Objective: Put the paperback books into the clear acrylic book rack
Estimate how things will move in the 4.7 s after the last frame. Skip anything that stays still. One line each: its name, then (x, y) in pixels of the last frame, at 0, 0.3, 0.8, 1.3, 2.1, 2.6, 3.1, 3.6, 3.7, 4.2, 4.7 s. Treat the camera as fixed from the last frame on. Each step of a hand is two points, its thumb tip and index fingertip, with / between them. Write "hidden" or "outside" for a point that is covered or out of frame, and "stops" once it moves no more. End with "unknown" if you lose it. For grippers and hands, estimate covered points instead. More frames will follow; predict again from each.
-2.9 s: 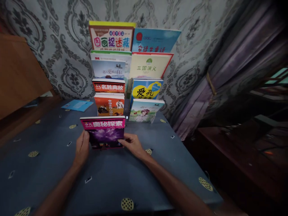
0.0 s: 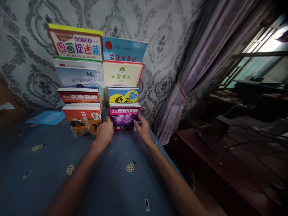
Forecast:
left hand: (111, 123)/(109, 122) (109, 124)/(109, 121) (108, 124)/(109, 119) (109, 124)/(110, 120) (108, 123)/(110, 120) (109, 124)/(111, 114) (109, 124)/(110, 115) (108, 124)/(109, 117) (108, 124)/(109, 117) (109, 123)/(109, 117) (108, 128)/(107, 114)
right hand: (134, 120)/(133, 116) (134, 120)/(133, 116) (134, 120)/(132, 118) (133, 122)/(131, 121) (133, 122)/(130, 121) (133, 122)/(130, 120) (133, 122)/(130, 121) (133, 123)/(130, 121) (134, 123)/(131, 120) (134, 123)/(132, 119) (134, 124)/(135, 123)

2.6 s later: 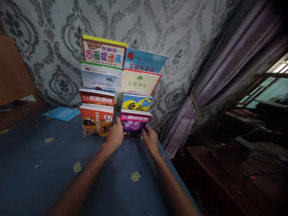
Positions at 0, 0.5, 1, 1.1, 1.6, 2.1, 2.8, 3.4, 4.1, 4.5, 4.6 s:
light blue paperback with a girl on the cover: (62, 113) (62, 113) hidden hidden hidden hidden (60, 113) (61, 112) (51, 134) (58, 187) (59, 189)
left hand: (119, 128)/(121, 118) (118, 127)/(121, 119) (117, 127)/(119, 120) (118, 127)/(120, 120) (119, 126)/(119, 121) (117, 131)/(118, 118) (64, 123)/(70, 117) (78, 120)/(78, 116) (65, 149)/(73, 141) (97, 201)/(101, 188) (100, 213)/(107, 194)
right hand: (142, 129)/(139, 127) (142, 129)/(139, 127) (142, 130)/(139, 128) (143, 130)/(139, 127) (143, 130)/(141, 125) (144, 131)/(145, 130) (127, 141)/(135, 149) (127, 140)/(134, 148) (125, 143)/(133, 151) (115, 150)/(123, 159) (106, 156)/(111, 165)

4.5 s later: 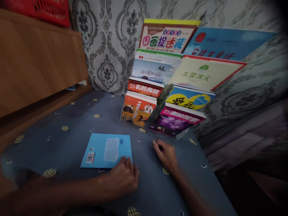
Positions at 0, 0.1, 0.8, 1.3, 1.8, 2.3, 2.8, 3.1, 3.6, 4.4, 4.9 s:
left hand: (131, 174)/(135, 166) (135, 183)/(140, 173) (96, 141)/(100, 134) (96, 141)/(99, 133) (112, 176)/(115, 152) (103, 173)/(107, 164) (104, 197)/(111, 185) (106, 196)/(111, 185) (110, 190)/(112, 177) (96, 160)/(98, 156) (93, 150)/(96, 138)
right hand: (153, 141)/(158, 151) (143, 143)/(146, 152) (108, 151)/(108, 138) (123, 149)/(125, 135) (124, 148)/(125, 137) (120, 152)/(116, 143) (80, 194)/(73, 175) (80, 189)/(76, 168) (84, 168)/(81, 153) (88, 146)/(87, 138) (87, 149)/(90, 135)

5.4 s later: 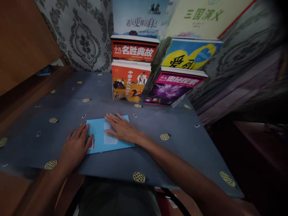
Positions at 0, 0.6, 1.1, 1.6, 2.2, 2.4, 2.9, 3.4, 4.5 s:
light blue paperback with a girl on the cover: (109, 133) (108, 134) (108, 133) (108, 134) (109, 133) (108, 134) (105, 120) (108, 121) (116, 134)
left hand: (92, 136)/(89, 125) (113, 127)/(115, 119) (116, 126)/(117, 118) (116, 126)/(117, 118) (113, 153)/(113, 134) (111, 150)/(113, 136) (100, 119)/(96, 125) unknown
right hand: (103, 132)/(103, 117) (114, 126)/(112, 115) (137, 147)/(124, 144) (131, 134)/(122, 124) (127, 123)/(120, 117) (127, 123)/(120, 117) (124, 125)/(120, 117) (133, 115)/(131, 115) (104, 133)/(103, 124)

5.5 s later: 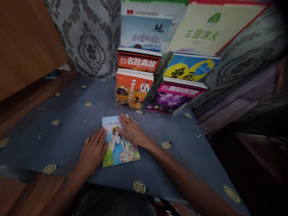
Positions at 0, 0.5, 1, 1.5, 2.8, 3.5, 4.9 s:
light blue paperback with a girl on the cover: (120, 139) (119, 139) (120, 140) (119, 140) (119, 139) (119, 140) (119, 133)
left hand: (107, 142)/(107, 131) (108, 142)/(108, 131) (119, 135)/(122, 127) (128, 130)/(132, 124) (112, 137)/(116, 130) (107, 135)/(112, 127) (111, 114)/(113, 118)
right hand: (114, 129)/(117, 117) (126, 119)/(121, 114) (131, 112)/(124, 109) (131, 113)/(123, 109) (119, 128)/(120, 118) (110, 153)/(109, 137) (129, 136)/(132, 121)

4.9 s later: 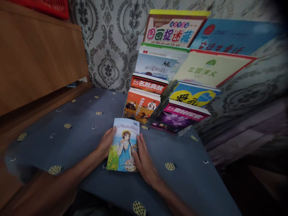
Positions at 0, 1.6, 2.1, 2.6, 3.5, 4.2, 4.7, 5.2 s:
light blue paperback with a girl on the cover: (124, 145) (129, 141) (128, 142) (129, 144) (169, 148) (186, 119) (191, 110) (192, 109)
left hand: (119, 125)/(120, 129) (118, 121)/(125, 127) unknown
right hand: (133, 150)/(137, 135) (142, 138)/(140, 134) (141, 138)/(140, 134) (144, 139)/(140, 135) (186, 144)/(179, 143) (210, 122)/(201, 120) (218, 114)/(207, 110) (217, 115)/(208, 110)

